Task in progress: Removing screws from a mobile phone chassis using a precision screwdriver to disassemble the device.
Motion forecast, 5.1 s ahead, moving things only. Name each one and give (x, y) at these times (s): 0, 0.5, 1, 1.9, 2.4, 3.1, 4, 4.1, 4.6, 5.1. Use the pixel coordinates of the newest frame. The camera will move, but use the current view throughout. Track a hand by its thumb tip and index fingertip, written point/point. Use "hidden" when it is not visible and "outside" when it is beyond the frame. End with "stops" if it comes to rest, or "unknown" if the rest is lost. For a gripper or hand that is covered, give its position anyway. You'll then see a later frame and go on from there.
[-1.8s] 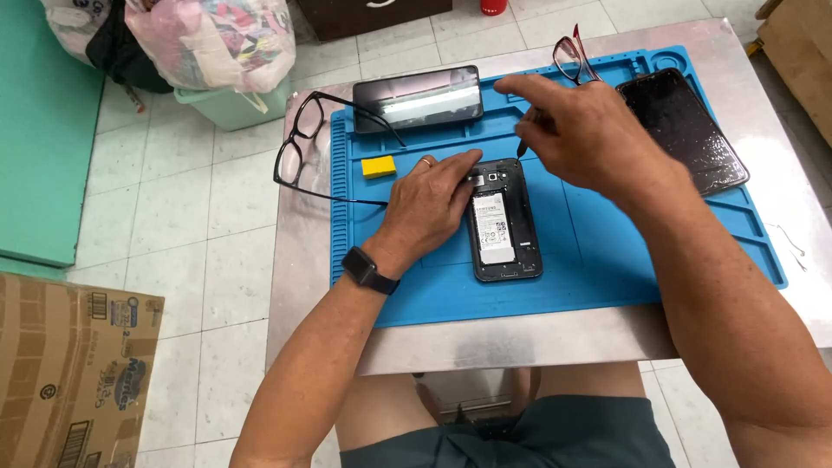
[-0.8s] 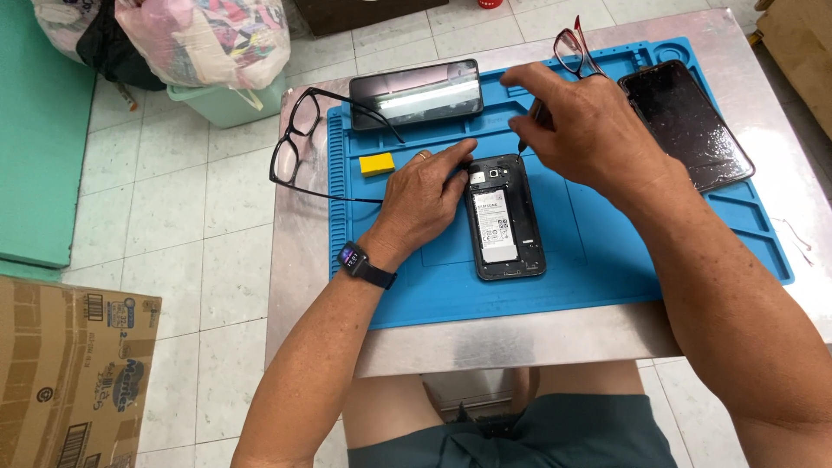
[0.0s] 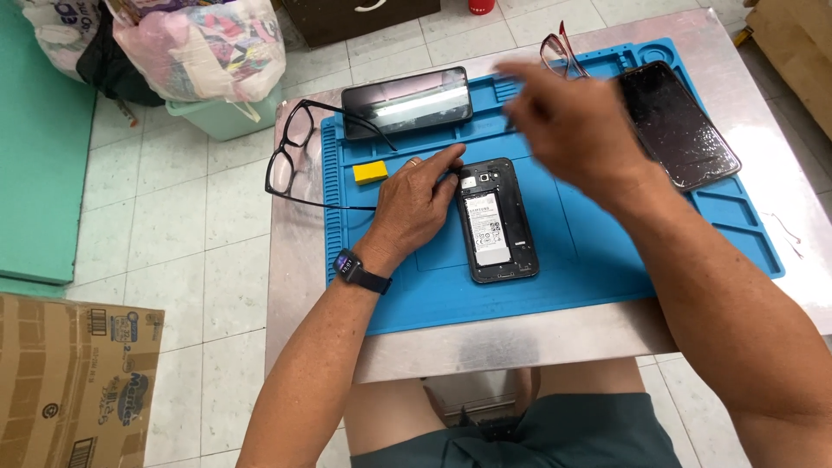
gold precision screwdriver: (546, 95) (602, 36) (551, 103) (567, 179) (541, 109) (534, 114) (516, 130) (514, 132) (512, 128) (509, 124)
left hand: (453, 180)/(461, 147) (449, 178)/(463, 147) (465, 187)/(460, 152) (501, 244)/(475, 148) (482, 203)/(457, 147) (435, 176)/(446, 146) (441, 172)/(448, 147) (442, 172)/(447, 147) (446, 176)/(452, 146) (463, 182)/(454, 145)
right hand: (508, 106)/(499, 70) (619, 14)/outside (558, 58)/(542, 40) (542, 145)/(516, 157) (542, 85)/(526, 76) (530, 97)/(521, 74) (514, 118)/(499, 100) (519, 131)/(490, 98) (502, 116)/(482, 93) (513, 128)/(489, 102)

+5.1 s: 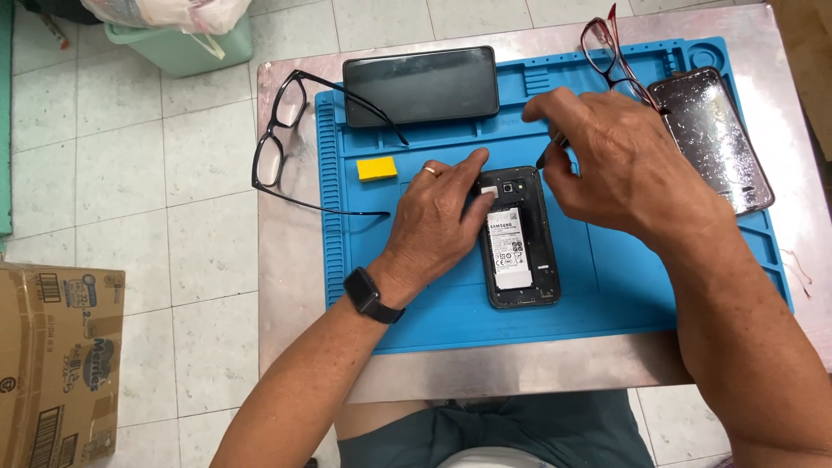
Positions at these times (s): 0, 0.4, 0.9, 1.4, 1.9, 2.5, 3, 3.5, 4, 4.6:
gold precision screwdriver: (556, 143) (569, 139) (569, 139) (573, 141) (569, 146) (564, 142) (563, 141) (572, 141) (617, 193) (598, 200)
left hand: (490, 196)/(483, 152) (504, 217)/(483, 153) (507, 224)/(489, 156) (510, 225)/(515, 191) (512, 224)/(517, 192) (513, 223)/(517, 190) (512, 223)/(516, 190) (514, 227)/(513, 187) (520, 243)/(512, 179) (520, 241)/(514, 175)
right hand: (559, 147)/(536, 114) (536, 146)/(538, 95) (567, 137)/(537, 93) (559, 145)/(539, 93) (555, 144)/(535, 101) (545, 141)/(531, 99) (539, 147)/(539, 99) (542, 148)/(549, 96) (607, 172)/(620, 129) (586, 175)/(596, 141)

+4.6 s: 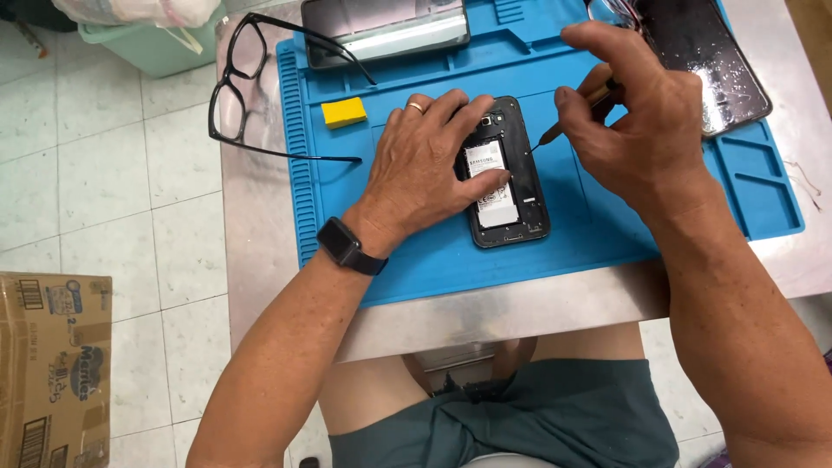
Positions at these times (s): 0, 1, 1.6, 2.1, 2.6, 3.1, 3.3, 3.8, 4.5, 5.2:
gold precision screwdriver: (580, 110) (567, 110) (548, 112) (542, 120) (544, 121) (591, 144) (578, 145) (574, 147) (512, 152) (525, 138)
left hand: (502, 177)/(488, 100) (500, 181)/(489, 99) (498, 178)/(485, 105) (483, 158)/(484, 100) (488, 172)/(483, 103) stops
right hand: (565, 87)/(571, 36) (552, 103)/(535, 49) (517, 117)/(515, 60) (533, 118)/(500, 60) (526, 114)/(509, 53) (596, 111)/(607, 78) (587, 112)/(592, 82) (591, 111)/(592, 88) (506, 145)/(470, 107) (509, 136)/(492, 104)

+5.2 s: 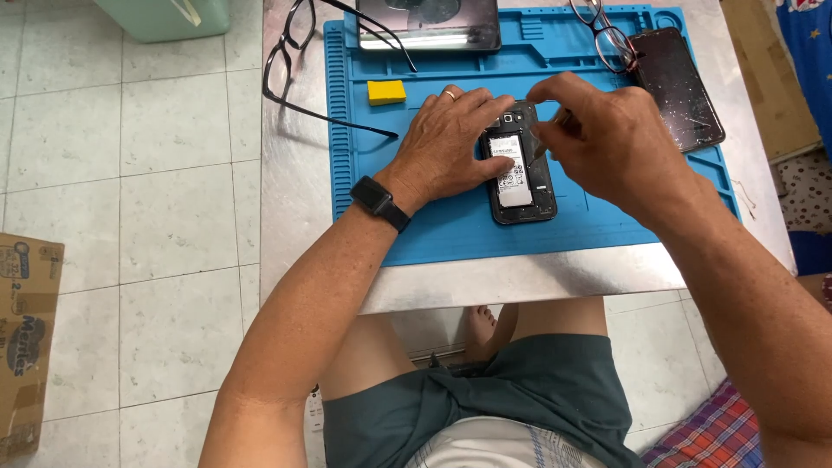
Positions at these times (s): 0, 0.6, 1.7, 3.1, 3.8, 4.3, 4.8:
gold precision screwdriver: (555, 129) (545, 135) (632, 163) (620, 191) hidden hidden (584, 168)
right hand: (541, 126)/(533, 97) (542, 133)/(509, 100) (649, 149)/(667, 122) (635, 181)/(646, 163) (572, 172)/(563, 135) (580, 163)/(552, 120) (578, 167)/(556, 131)

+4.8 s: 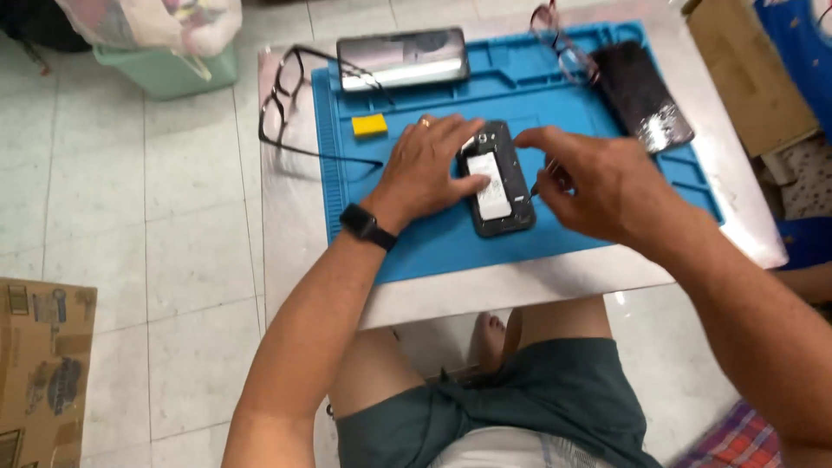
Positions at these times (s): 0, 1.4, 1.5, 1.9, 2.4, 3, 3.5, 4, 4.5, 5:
gold precision screwdriver: (547, 175) (547, 179) (548, 179) (548, 177) (551, 179) (578, 194) (577, 196) (552, 205) hidden hidden
right hand: (543, 175)/(517, 144) (540, 175)/(526, 158) (539, 172)/(530, 157) (533, 170)/(531, 134) (535, 162)/(543, 147) (585, 173)/(588, 161) (589, 174)/(590, 163) (553, 186)/(544, 170) (520, 203)/(526, 201) (534, 203)/(497, 174)

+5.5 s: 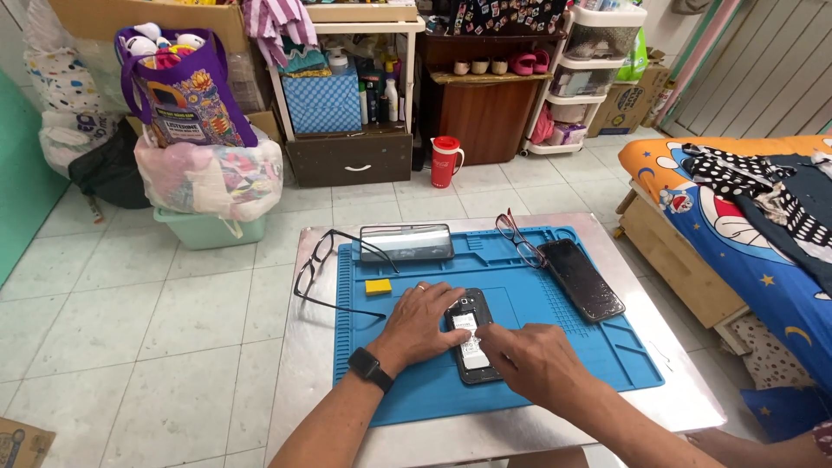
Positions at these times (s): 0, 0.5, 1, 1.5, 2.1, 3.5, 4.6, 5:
gold precision screwdriver: hidden hidden hidden hidden hidden (529, 343) (483, 346) (485, 349)
right hand: (489, 342)/(489, 344) (500, 341)/(480, 324) (498, 333)/(479, 321) (501, 335)/(486, 323) (497, 322)/(489, 312) (532, 329)/(533, 313) (479, 338)/(464, 330) (488, 333)/(470, 334)

